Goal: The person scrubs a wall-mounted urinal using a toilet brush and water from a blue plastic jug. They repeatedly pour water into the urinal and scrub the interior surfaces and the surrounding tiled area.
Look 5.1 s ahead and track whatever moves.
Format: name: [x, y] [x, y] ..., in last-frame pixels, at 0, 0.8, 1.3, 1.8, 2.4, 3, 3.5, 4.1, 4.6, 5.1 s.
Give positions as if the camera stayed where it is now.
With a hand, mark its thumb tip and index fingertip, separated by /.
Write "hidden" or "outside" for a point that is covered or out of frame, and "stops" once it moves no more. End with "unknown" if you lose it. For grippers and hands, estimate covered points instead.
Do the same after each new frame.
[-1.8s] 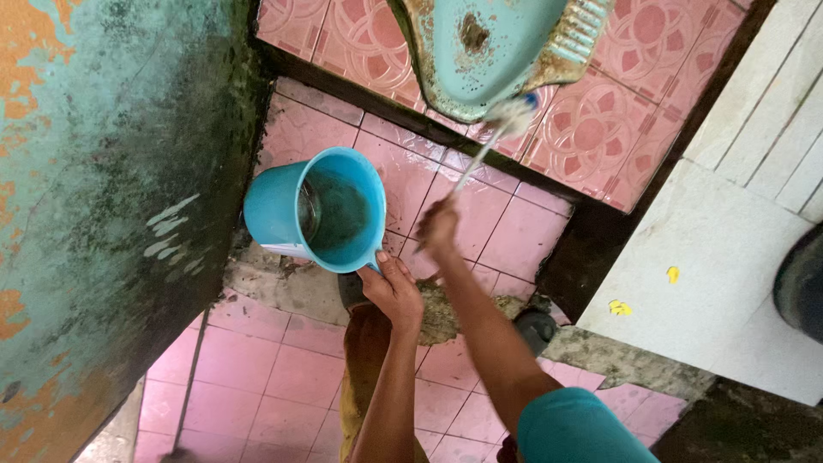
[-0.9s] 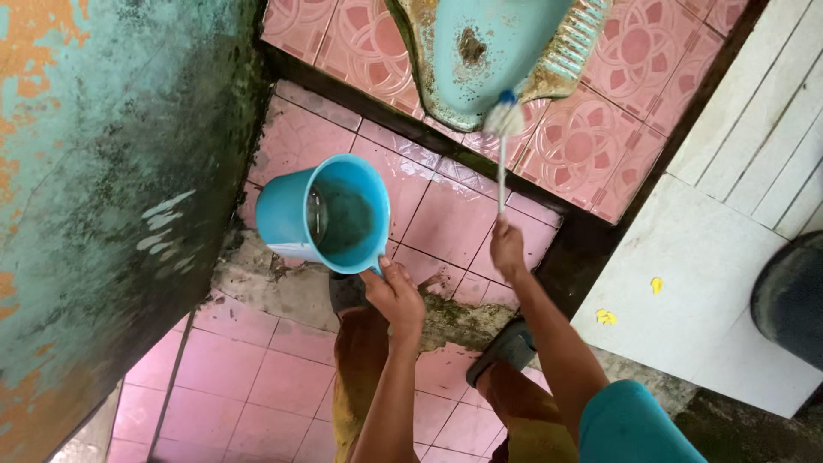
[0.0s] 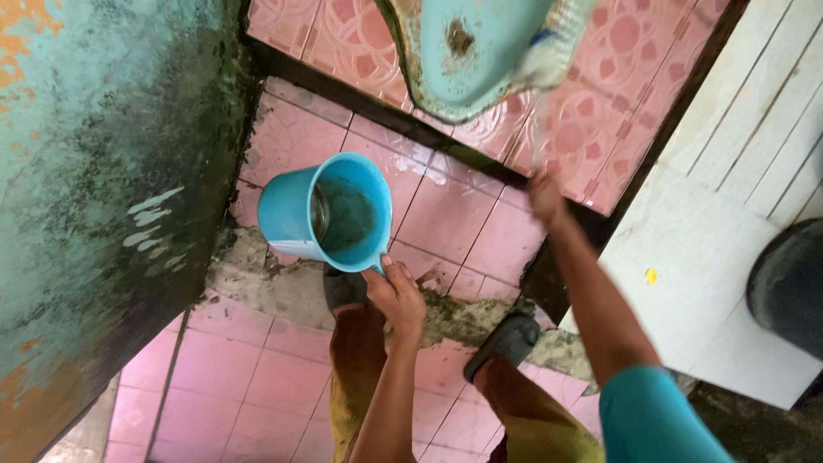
white and blue toilet brush: [541, 116] [533, 125] [530, 136] [514, 144] [514, 139] [522, 81] [486, 76] [467, 70] [483, 78] [494, 106]
right hand: [539, 161]/[533, 177] [550, 176]/[546, 184] [553, 183]/[555, 207] [539, 198]/[547, 222] [534, 195]/[535, 217] [542, 131]/[542, 118] [507, 139]/[502, 106] [491, 117]/[485, 92] [497, 122]/[500, 103] [518, 161]/[515, 130]

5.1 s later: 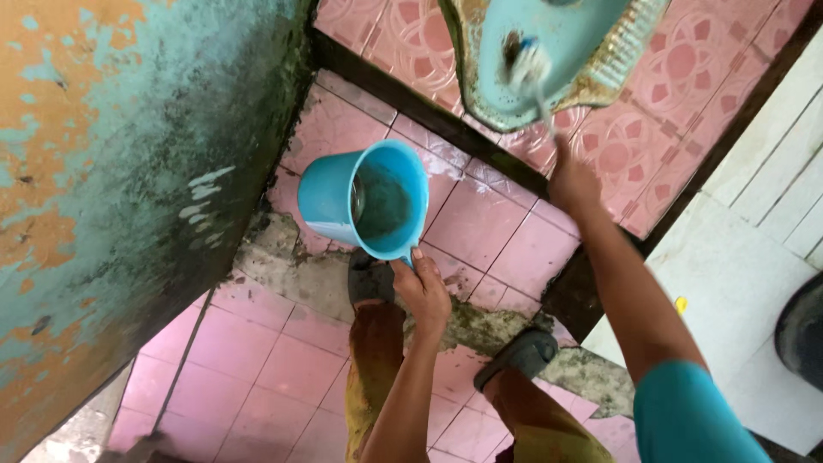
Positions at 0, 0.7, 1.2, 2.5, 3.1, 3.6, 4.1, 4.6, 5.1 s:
blue plastic jug: [368, 199] [371, 199] [366, 194] [367, 199] [365, 202] [366, 205] [368, 203] [369, 203] [389, 203]
white and blue toilet brush: [544, 109] [549, 64] [520, 97] [505, 136] [489, 123] [499, 112] [488, 126] [499, 128] [532, 117]
right hand: [562, 167]/[562, 135] [556, 115]/[562, 85] [540, 156]/[539, 129] [527, 201]/[529, 171] [519, 187]/[518, 159] [522, 174]/[524, 146] [519, 186]/[517, 156] [523, 201]/[524, 166] [543, 190]/[549, 166]

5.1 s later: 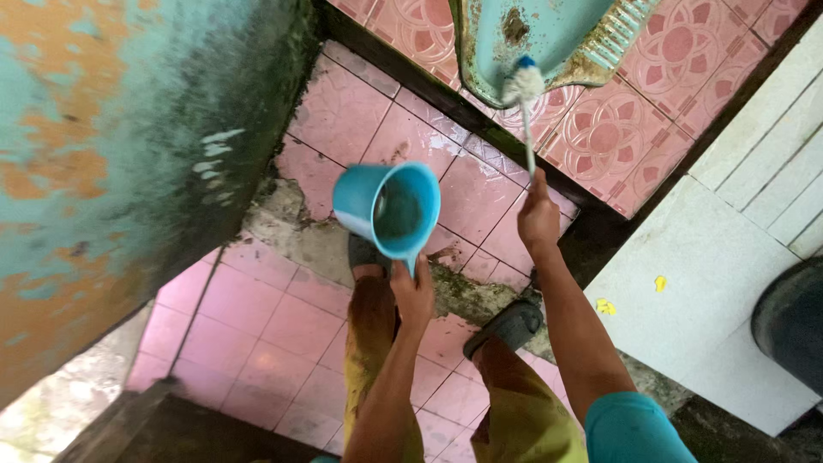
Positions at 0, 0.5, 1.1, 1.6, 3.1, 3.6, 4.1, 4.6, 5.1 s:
blue plastic jug: [388, 210] [393, 222] [368, 201] [380, 243] [395, 237] stops
white and blue toilet brush: [527, 129] [538, 118] [514, 92] [498, 100] [517, 100] [517, 97] [522, 92] [518, 104] [523, 97]
left hand: [421, 252]/[412, 243] [406, 293]/[398, 281] [390, 283]/[376, 271] [385, 309]/[358, 306] [386, 302]/[358, 298] [384, 298]/[356, 297] [377, 300]/[349, 298] stops
right hand: [533, 198]/[541, 175] [534, 176]/[538, 161] [505, 151]/[505, 154] [514, 161]/[519, 165] [534, 163]/[536, 168] [530, 158]/[534, 165] [532, 154]/[536, 161] [529, 168]/[534, 176] [529, 166]/[534, 175]

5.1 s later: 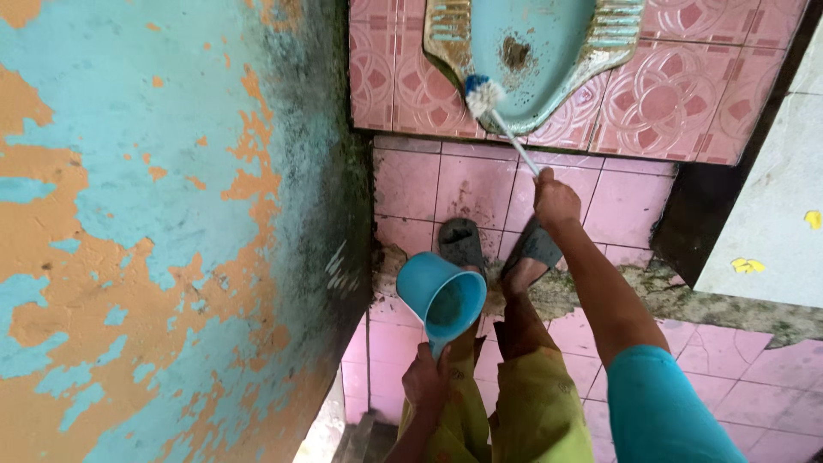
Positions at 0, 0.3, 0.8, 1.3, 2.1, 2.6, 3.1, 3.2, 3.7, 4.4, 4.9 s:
white and blue toilet brush: [507, 131] [508, 166] [509, 170] [511, 150] [527, 152] [515, 157] [516, 155] [510, 135] [511, 148] [508, 135] [517, 150]
right hand: [538, 184]/[547, 187] [541, 212]/[548, 208] [546, 213]/[554, 214] [527, 183]/[517, 203] [545, 196]/[548, 202] [537, 194]/[545, 200] [540, 190]/[546, 191] [536, 188]/[546, 194] [538, 187]/[549, 191] [541, 189]/[550, 193] [545, 190]/[556, 192]

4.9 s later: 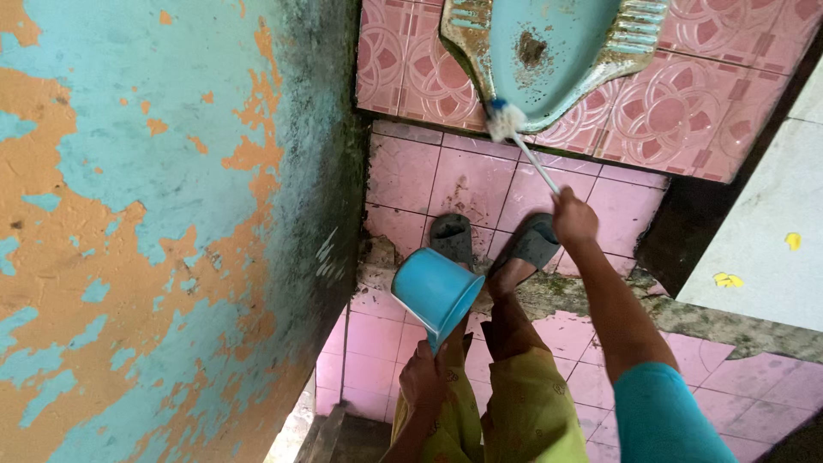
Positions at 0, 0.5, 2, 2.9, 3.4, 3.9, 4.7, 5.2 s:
blue plastic jug: [437, 292] [439, 292] [443, 288] [458, 283] [479, 281] [488, 282] [461, 258] [428, 235]
white and blue toilet brush: [529, 154] [551, 170] [528, 139] [628, 118] [677, 131] stops
small yellow soap piece: [728, 278] [728, 278] [728, 278] [728, 278] [728, 278] [731, 298] [685, 245] hidden
left hand: [442, 346]/[428, 349] [444, 347]/[428, 350] [447, 343]/[433, 346] [456, 338]/[440, 341] [471, 334]/[455, 333] [480, 335]/[462, 335] [482, 310]/[470, 306] [458, 276]/[442, 268]
right hand: [555, 196]/[565, 199] [572, 201]/[582, 207] [569, 181]/[578, 184] [612, 166]/[613, 164] [731, 312]/[735, 308] [728, 301]/[738, 307] [679, 253]/[684, 247] [490, 131]/[488, 128]

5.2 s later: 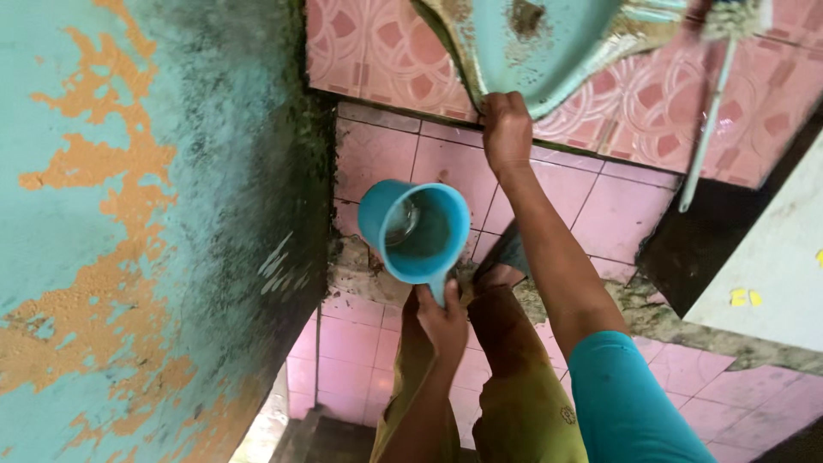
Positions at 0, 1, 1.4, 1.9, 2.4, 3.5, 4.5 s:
blue plastic jug: [414, 231] [414, 214] [414, 212] [422, 210] [422, 205] [401, 217] [389, 220]
white and blue toilet brush: [715, 100] [715, 100] [715, 100] [715, 100] [677, 80] [549, 78] [525, 43]
left hand: [451, 282]/[431, 271] [448, 266]/[440, 259] [448, 259]/[438, 258] [456, 258]/[446, 252] [456, 256]/[445, 251] [438, 265]/[429, 261] [430, 267]/[422, 263]
right hand: [489, 102]/[487, 98] [482, 104]/[484, 106] [503, 121]/[498, 116] [686, 129]/[718, 106] [642, 166]/[652, 168] [566, 139]/[564, 123] [545, 124]/[540, 95]

